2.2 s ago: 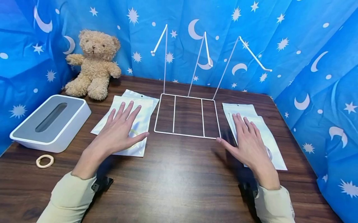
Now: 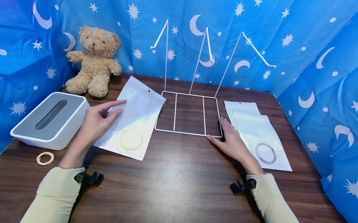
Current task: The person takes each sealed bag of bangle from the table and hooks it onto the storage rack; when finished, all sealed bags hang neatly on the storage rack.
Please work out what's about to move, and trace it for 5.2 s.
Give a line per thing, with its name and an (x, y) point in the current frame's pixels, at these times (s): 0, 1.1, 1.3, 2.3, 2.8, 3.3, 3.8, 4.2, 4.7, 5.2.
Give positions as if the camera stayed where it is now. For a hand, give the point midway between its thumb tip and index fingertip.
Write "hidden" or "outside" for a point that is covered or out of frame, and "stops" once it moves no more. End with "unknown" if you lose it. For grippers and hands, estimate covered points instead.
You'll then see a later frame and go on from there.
sealed bag with yellow bangle: (133, 119) (141, 90) (143, 90) (159, 83) (165, 72) (168, 59) (169, 55) (170, 55) (169, 51) (169, 51)
left hand: (126, 106) (118, 89) (120, 86) (133, 78) (140, 65) (147, 53) (148, 52) (149, 55) (147, 57) (127, 83)

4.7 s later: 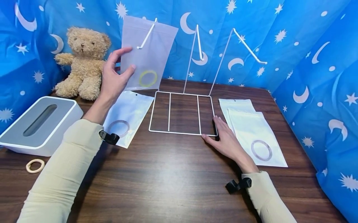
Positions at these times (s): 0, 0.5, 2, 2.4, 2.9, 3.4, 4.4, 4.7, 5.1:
sealed bag with brown bangle: (127, 117) (127, 117) (121, 124) (122, 128) (132, 116) (158, 96) (176, 85) (182, 72) (185, 62)
left hand: (136, 58) (117, 84) (118, 111) (123, 113) (135, 100) (146, 88) (162, 76) (170, 67) (174, 58)

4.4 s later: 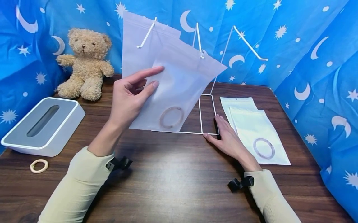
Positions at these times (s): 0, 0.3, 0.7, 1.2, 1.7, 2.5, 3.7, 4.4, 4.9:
sealed bag with brown bangle: (176, 85) (181, 72) (185, 62) (189, 60) (190, 56) stops
left hand: (162, 76) (170, 67) (174, 57) (176, 58) (176, 69) (159, 113) (160, 119) stops

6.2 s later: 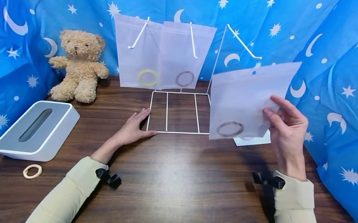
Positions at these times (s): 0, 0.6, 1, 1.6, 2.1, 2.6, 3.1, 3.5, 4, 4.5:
sealed bag with brown bangle: (250, 102) (254, 99) (255, 96) (253, 96) (241, 85) (229, 69) (225, 61) stops
sealed bag with brown bangle: (252, 141) (252, 141) (252, 141) (252, 141) (252, 141) (252, 141) (252, 141) (252, 141) (252, 141) (232, 120)
right hand: (271, 105) (277, 103) (279, 101) (277, 98) (262, 86) (250, 67) (245, 64) (253, 70) (257, 106) (256, 114)

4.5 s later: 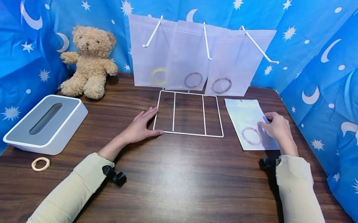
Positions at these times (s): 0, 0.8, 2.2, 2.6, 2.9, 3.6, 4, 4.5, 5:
sealed bag with brown bangle: (251, 124) (259, 128) (308, 116) (289, 121) (258, 113) (213, 101) (207, 99) (203, 99) (196, 81)
right hand: (265, 119) (266, 118) (312, 101) (295, 113) (273, 114) (231, 99) (225, 97) (225, 94) (218, 76)

